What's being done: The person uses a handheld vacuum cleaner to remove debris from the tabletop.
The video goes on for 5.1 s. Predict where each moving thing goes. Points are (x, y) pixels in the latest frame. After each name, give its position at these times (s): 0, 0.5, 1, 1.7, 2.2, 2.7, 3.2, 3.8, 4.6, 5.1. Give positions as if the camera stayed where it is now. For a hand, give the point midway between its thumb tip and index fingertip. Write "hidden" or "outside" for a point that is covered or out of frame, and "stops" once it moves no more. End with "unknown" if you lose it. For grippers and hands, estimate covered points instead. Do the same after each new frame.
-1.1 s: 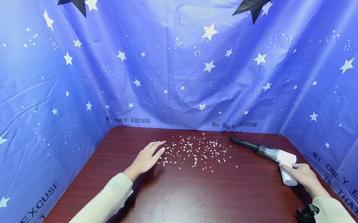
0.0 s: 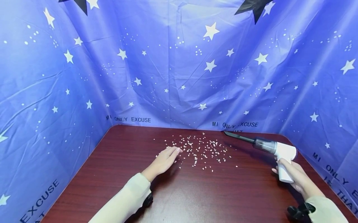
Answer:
white handheld vacuum cleaner with black nozzle: (277, 149) (273, 146) (262, 141) (236, 143) (227, 144) (220, 141) (216, 140) (211, 138) (208, 137) (205, 138)
left hand: (183, 150) (195, 148) (207, 142) (215, 141) (211, 138) (205, 135) (201, 134) (198, 133) (195, 133) (192, 135)
right hand: (281, 162) (276, 159) (264, 152) (241, 156) (232, 158) (224, 153) (219, 151) (214, 149) (211, 148) (209, 148)

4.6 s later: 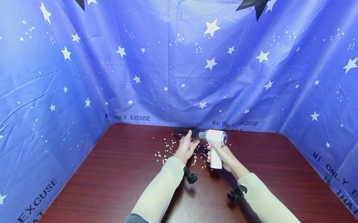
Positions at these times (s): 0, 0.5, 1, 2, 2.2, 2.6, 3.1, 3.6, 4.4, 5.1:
white handheld vacuum cleaner with black nozzle: (208, 136) (205, 137) (206, 138) (202, 138) (199, 137) (193, 136) (186, 135) (193, 135) (206, 138) (206, 139)
left hand: (195, 132) (192, 134) (192, 136) (188, 136) (186, 136) (182, 135) (175, 135) (182, 134) (194, 139) (196, 141)
right hand: (211, 147) (209, 147) (211, 147) (207, 147) (205, 147) (199, 145) (191, 145) (200, 144) (214, 147) (214, 149)

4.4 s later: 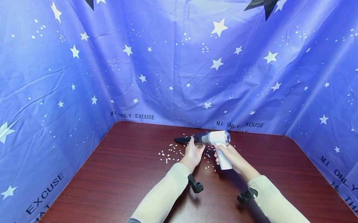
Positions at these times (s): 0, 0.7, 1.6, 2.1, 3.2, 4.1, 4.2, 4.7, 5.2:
white handheld vacuum cleaner with black nozzle: (210, 138) (211, 140) (211, 142) (205, 142) (208, 143) (209, 146) (208, 146) (207, 146) (219, 147)
left hand: (199, 139) (201, 141) (201, 144) (195, 145) (197, 146) (198, 150) (197, 150) (196, 149) (208, 150)
right hand: (219, 148) (218, 150) (219, 153) (213, 154) (217, 154) (219, 158) (217, 158) (217, 158) (228, 159)

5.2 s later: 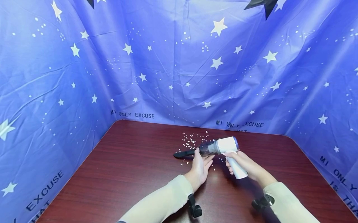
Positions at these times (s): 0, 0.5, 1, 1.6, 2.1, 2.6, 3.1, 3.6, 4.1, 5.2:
white handheld vacuum cleaner with black nozzle: (218, 146) (227, 145) (225, 145) (221, 145) (220, 145) (223, 145) (229, 148) (231, 150) (230, 150) (234, 145)
left hand: (207, 149) (215, 147) (213, 146) (210, 147) (210, 148) (211, 149) (217, 153) (219, 156) (218, 154) (221, 145)
right hand: (227, 158) (236, 157) (233, 156) (229, 156) (229, 157) (232, 157) (240, 160) (242, 163) (241, 162) (241, 156)

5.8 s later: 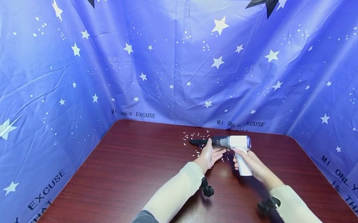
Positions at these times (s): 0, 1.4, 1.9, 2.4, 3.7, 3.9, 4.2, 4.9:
white handheld vacuum cleaner with black nozzle: (230, 142) (227, 140) (225, 139) (220, 137) (228, 137) (231, 137) (233, 137) (228, 138)
left hand: (218, 142) (216, 140) (214, 139) (211, 137) (219, 136) (221, 136) (224, 137) (221, 138)
right hand: (237, 153) (233, 150) (231, 149) (226, 146) (234, 146) (237, 146) (238, 146) (234, 146)

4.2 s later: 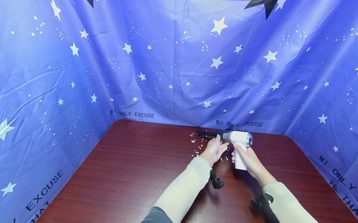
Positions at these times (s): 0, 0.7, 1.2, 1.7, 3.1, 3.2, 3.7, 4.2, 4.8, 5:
white handheld vacuum cleaner with black nozzle: (232, 137) (227, 137) (230, 139) (233, 141) (244, 145) (244, 145) (241, 147) (240, 148) (243, 150) (244, 152)
left hand: (223, 137) (220, 138) (222, 140) (224, 142) (234, 147) (234, 148) (231, 151) (229, 152) (231, 155) (234, 156)
right hand: (237, 146) (233, 146) (238, 149) (241, 150) (253, 155) (253, 156) (250, 158) (250, 158) (253, 161) (255, 162)

